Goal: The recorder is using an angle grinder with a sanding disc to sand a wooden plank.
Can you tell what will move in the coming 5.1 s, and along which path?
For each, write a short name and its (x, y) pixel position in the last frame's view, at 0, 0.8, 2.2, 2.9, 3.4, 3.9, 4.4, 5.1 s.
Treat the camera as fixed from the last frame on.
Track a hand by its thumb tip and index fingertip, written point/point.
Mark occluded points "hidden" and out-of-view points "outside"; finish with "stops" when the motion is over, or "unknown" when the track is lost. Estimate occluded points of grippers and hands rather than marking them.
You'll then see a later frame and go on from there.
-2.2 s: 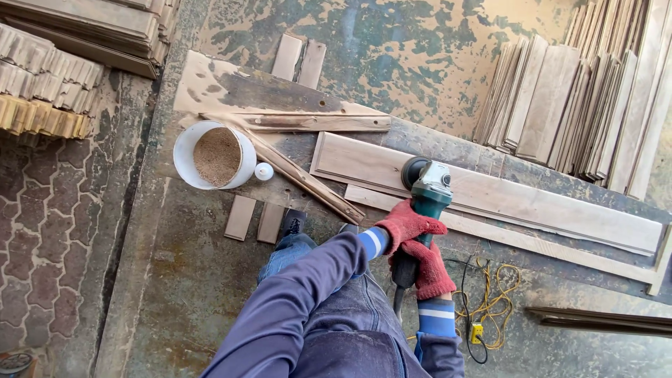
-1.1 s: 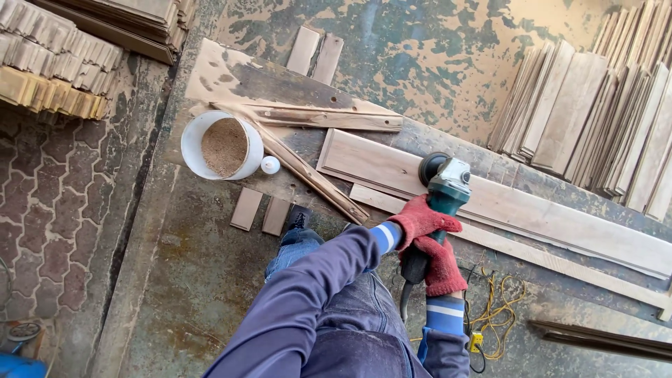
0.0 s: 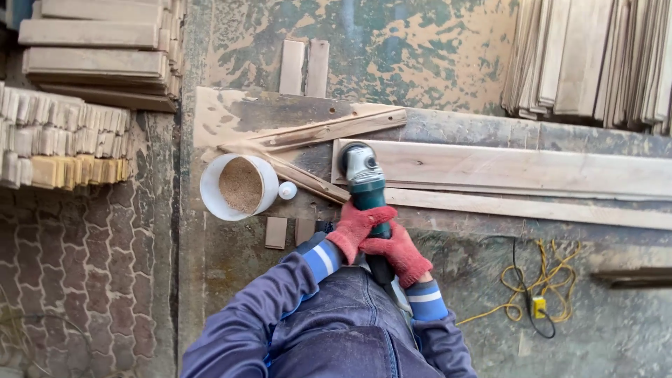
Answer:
teal angle grinder with sanding disc: (370, 203) (404, 204) (506, 198) (451, 195) (511, 187) (475, 190) (434, 191) (534, 200)
left hand: (392, 208)/(376, 198) (430, 201)/(404, 194) (529, 200)/(504, 189) (466, 197)/(447, 186) (532, 199)/(509, 184) (488, 193)/(472, 183) (450, 190)/(426, 184) (554, 214)/(528, 196)
right hand: (359, 249)/(367, 232) (395, 241)/(400, 221) (498, 231)/(498, 219) (451, 235)/(451, 219) (497, 220)/(497, 206) (476, 230)/(473, 214) (442, 232)/(441, 216) (520, 230)/(519, 219)

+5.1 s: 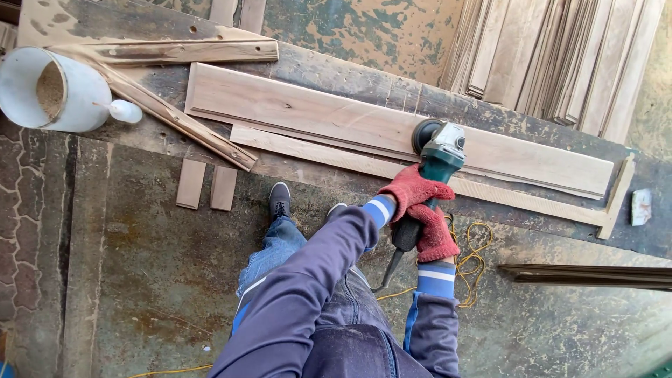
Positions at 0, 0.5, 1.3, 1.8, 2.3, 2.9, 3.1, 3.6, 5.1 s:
teal angle grinder with sanding disc: (433, 178) (322, 157) (387, 175) (409, 173) (312, 162) (412, 170) (384, 166) (352, 159) (369, 164)
left hand: (450, 196)/(434, 177) (345, 163)/(329, 152) (410, 185)/(394, 171) (429, 187)/(411, 170) (334, 162)/(320, 155) (431, 186)/(415, 169) (404, 177)/(391, 162) (369, 162)/(364, 157) (392, 174)/(379, 159)
right hand: (407, 209)/(415, 198) (311, 205)/(318, 187) (365, 214)/(372, 200) (387, 208)/(395, 196) (303, 209)/(309, 190) (388, 205)/(396, 194) (356, 204)/(367, 188) (330, 202)/(339, 186) (347, 206)/(354, 188)

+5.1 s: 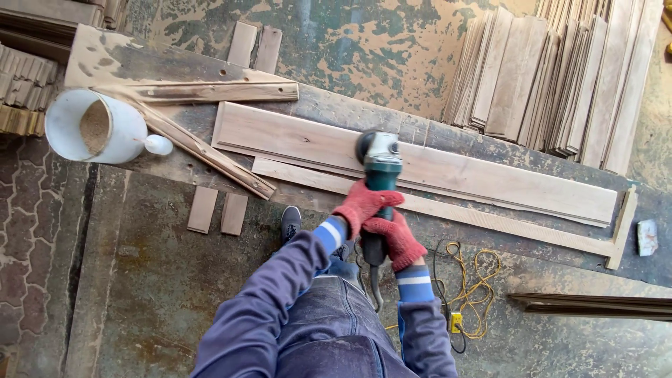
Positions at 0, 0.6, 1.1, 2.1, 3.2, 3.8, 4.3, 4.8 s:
teal angle grinder with sanding disc: (379, 190) (382, 192) (459, 215) (542, 303) (415, 207) (341, 184) (370, 187) (349, 183)
left hand: (401, 200)/(388, 185) (399, 201)/(385, 190) (479, 230)/(458, 210) (463, 157)/(452, 136) (237, 142)/(221, 145) (363, 184)/(352, 176) (394, 191)/(382, 181) (366, 183)/(357, 177)
right hand: (358, 229)/(365, 213) (369, 232)/(376, 219) (444, 249)/(447, 236) (509, 326)/(509, 296) (389, 250)/(384, 222) (322, 226)/(330, 207) (351, 226)/(359, 210) (332, 222)/(340, 205)

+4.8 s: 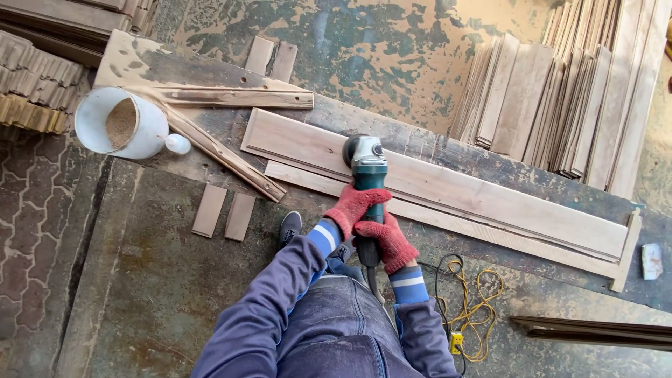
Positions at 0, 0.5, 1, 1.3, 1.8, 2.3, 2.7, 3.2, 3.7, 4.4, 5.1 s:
teal angle grinder with sanding disc: (369, 193) (371, 194) (358, 189) (417, 208) (378, 202) (432, 222) (367, 198) (409, 204) (397, 202) (453, 254) (454, 261)
long wide grooved wooden plank: (433, 186) (433, 186) (433, 186) (433, 186) (433, 186) (433, 186) (433, 186) (433, 186) (433, 186) (417, 152) (432, 181)
left hand: (385, 194)/(374, 188) (390, 198)/(378, 190) (382, 191)/(369, 185) (440, 220)/(428, 207) (398, 206)/(385, 196) (450, 234)/(437, 219) (385, 202)/(373, 193) (428, 213)/(416, 200) (420, 211)/(406, 198) (362, 164)/(346, 124) (369, 161)/(361, 132)
right hand: (353, 231)/(360, 214) (353, 230)/(361, 215) (343, 225)/(351, 209) (394, 237)/(402, 228) (361, 236)/(368, 221) (408, 249)/(415, 241) (348, 235)/(357, 219) (385, 236)/(392, 222) (378, 240)/(384, 223) (417, 276)/(426, 267) (417, 288)/(423, 268)

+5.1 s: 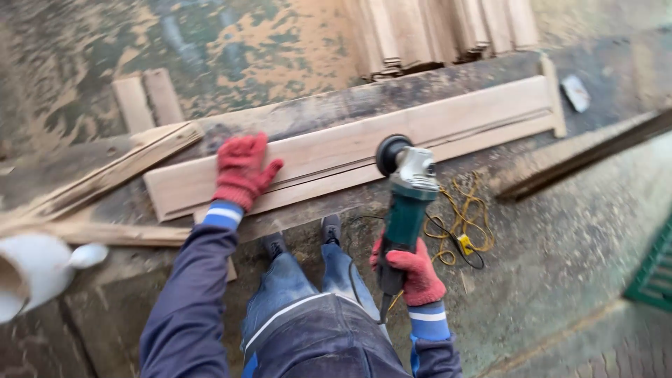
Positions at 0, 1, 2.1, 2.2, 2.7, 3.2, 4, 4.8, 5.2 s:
teal angle grinder with sanding disc: (405, 215) (330, 193) (305, 197) (295, 204) (344, 198) (273, 220) (299, 206) (355, 192) (312, 207)
long wide grooved wooden plank: (355, 145) (368, 148) (367, 145) (367, 146) (359, 149) (360, 148) (356, 147) (362, 148) (366, 145)
left hand: (286, 164)/(262, 140) (356, 192)/(335, 181) (188, 214)/(169, 212) (189, 214)/(171, 213) (188, 218)/(168, 216) (183, 218)/(162, 214) stops
right hand: (386, 260)/(384, 236) (327, 237)/(331, 213) (294, 243)/(299, 214) (286, 248)/(291, 217) (328, 231)/(332, 213) (268, 260)/(273, 231) (296, 247)/(298, 217) (341, 222)/(348, 204) (309, 247)/(312, 220)

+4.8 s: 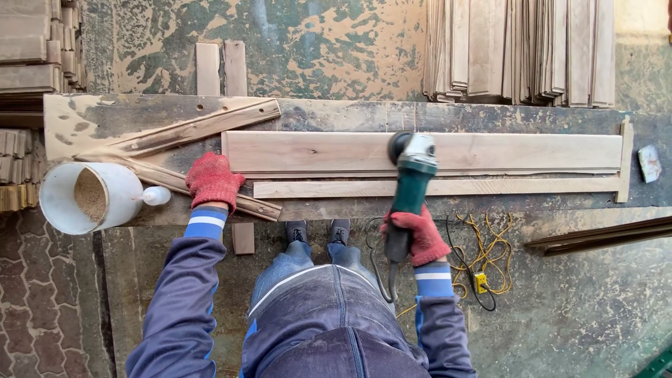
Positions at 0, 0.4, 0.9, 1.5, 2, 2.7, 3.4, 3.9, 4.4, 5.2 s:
teal angle grinder with sanding disc: (411, 193) (365, 197) (383, 195) (416, 187) (324, 181) (369, 178) (468, 183) (420, 193) (323, 205) (491, 193)
long wide grooved wooden plank: (424, 153) (428, 151) (428, 153) (428, 152) (432, 148) (425, 152) (430, 152) (434, 151) (436, 144) (440, 134)
left hand: (240, 178)/(222, 169) (239, 180)/(220, 169) (240, 177)/(223, 167) (241, 177)/(223, 167) (241, 176)/(224, 167) (242, 175)/(226, 166) (240, 177)/(222, 168) (242, 176)/(224, 166) (243, 174)/(225, 165) (241, 157)/(239, 134)
right hand: (390, 219)/(399, 203) (353, 233)/(361, 209) (366, 229)/(374, 207) (397, 215)/(406, 200) (317, 216)/(324, 190) (350, 214)/(360, 192) (453, 203)/(451, 190) (404, 224)/(407, 206) (315, 249)/(321, 214) (473, 217)/(472, 201)

